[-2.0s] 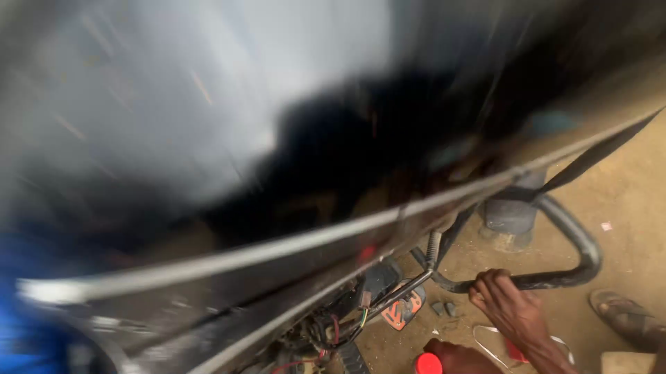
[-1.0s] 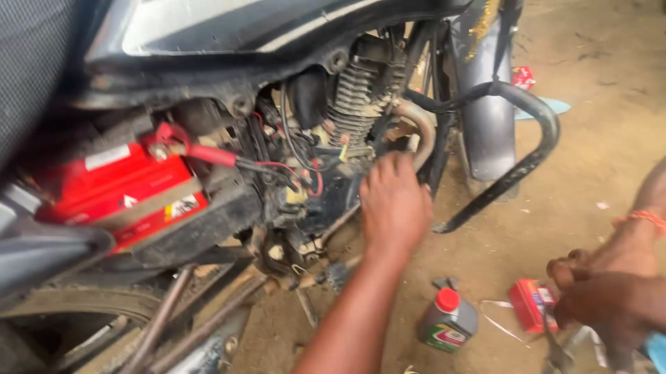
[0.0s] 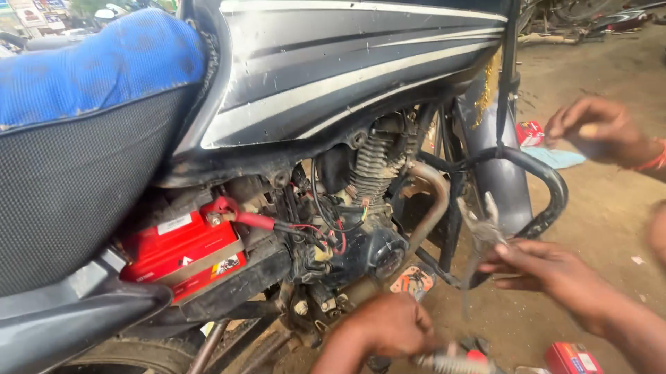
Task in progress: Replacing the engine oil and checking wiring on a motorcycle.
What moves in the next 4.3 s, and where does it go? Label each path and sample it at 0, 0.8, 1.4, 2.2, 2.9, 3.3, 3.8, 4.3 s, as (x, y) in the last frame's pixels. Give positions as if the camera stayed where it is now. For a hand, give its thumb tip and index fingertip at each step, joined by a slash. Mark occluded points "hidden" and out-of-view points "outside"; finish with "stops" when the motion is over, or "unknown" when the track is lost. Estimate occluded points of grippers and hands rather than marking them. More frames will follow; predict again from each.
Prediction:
metal pliers: (485, 234) (413, 230) (395, 255) (387, 263) (421, 250) (425, 282) hidden hidden
metal kick-start lever: (421, 359) (399, 328) (380, 301) (380, 301) (380, 301) (380, 301) (380, 301) hidden
left hand: (444, 337)/(418, 340) (426, 257)/(428, 248) (368, 250)/(366, 240) (373, 242)/(379, 223) (377, 252)/(384, 231) (379, 256)/(393, 239) (373, 244)/(381, 234) (385, 231)/(386, 209)
right hand: (500, 247)/(490, 258) (415, 238)/(410, 250) (386, 256)/(376, 254) (513, 181)/(514, 181) (548, 209)/(549, 211) (553, 210)/(549, 214) (559, 211)/(562, 214) (396, 214)/(403, 209)

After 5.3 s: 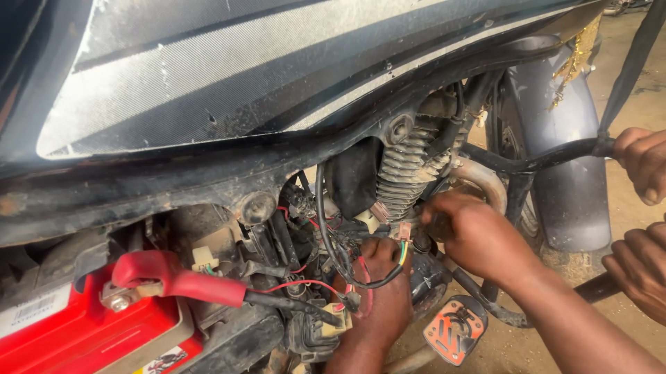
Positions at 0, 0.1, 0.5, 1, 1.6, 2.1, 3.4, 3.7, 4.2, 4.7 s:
oil filler cap with dipstick: (427, 231) (421, 239) (423, 243) (428, 233) (434, 198) (439, 216) hidden hidden hidden hidden
pale blue cloth: hidden hidden hidden hidden hidden hidden hidden (486, 285) (475, 287) (492, 312)
left hand: (397, 283)/(403, 258) (397, 283)/(404, 256) (396, 282)/(405, 257) (397, 283)/(404, 261) (400, 279)/(406, 262) (399, 277)/(405, 258) (402, 277)/(411, 263) (404, 274)/(409, 258) (402, 268)/(401, 236) (401, 270)/(403, 250)
right hand: (430, 241)/(427, 220) (426, 240)/(430, 221) (429, 239)/(428, 224) (427, 238)/(427, 230) (428, 209)/(438, 194) (458, 241)/(444, 229) (659, 257)/(641, 253) (491, 255)/(503, 255) (461, 250)/(428, 236) (477, 268)/(453, 246)

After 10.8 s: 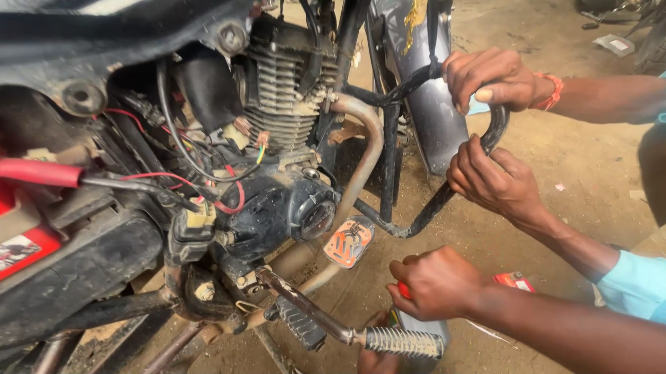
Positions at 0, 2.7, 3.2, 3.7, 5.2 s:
grey engine oil bottle: (421, 330) (377, 299) (373, 310) (376, 313) (425, 293)
red bottle cap: (404, 290) (374, 274) stops

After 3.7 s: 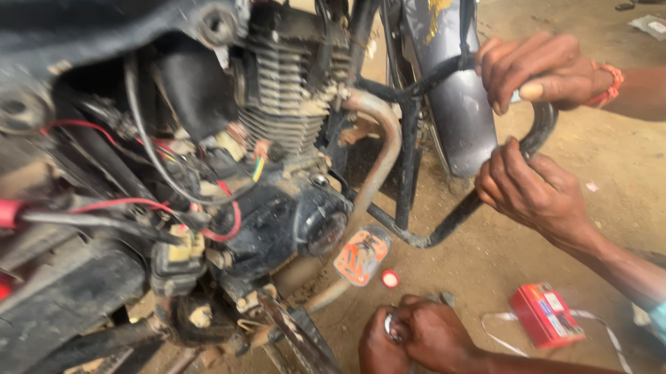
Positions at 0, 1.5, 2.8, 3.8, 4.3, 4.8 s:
grey engine oil bottle: (395, 332) (451, 315) (411, 205) (403, 213) stops
left hand: (389, 344)/(389, 336) (446, 263)/(426, 259) (300, 221)/(295, 207) stops
right hand: (535, 149)/(511, 140) (531, 151)/(508, 140) (401, 221)/(421, 179) (393, 232)/(407, 191) (395, 229)/(405, 187) (399, 231)/(411, 189)

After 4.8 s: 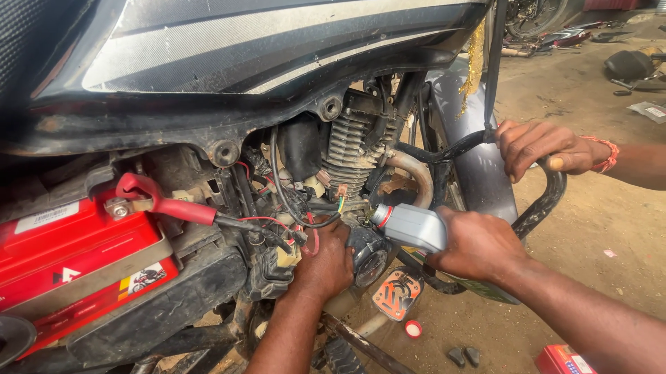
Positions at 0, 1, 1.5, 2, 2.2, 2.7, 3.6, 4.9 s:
grey engine oil bottle: (435, 244) (432, 238) (433, 236) (431, 234) (431, 234) (431, 231) stops
right hand: (433, 262)/(443, 228) (435, 260)/(443, 227) (436, 258)/(445, 226) (438, 256)/(446, 225) (438, 255)/(446, 224) (441, 254)/(446, 222) (445, 250)/(448, 220) (448, 246)/(447, 214)

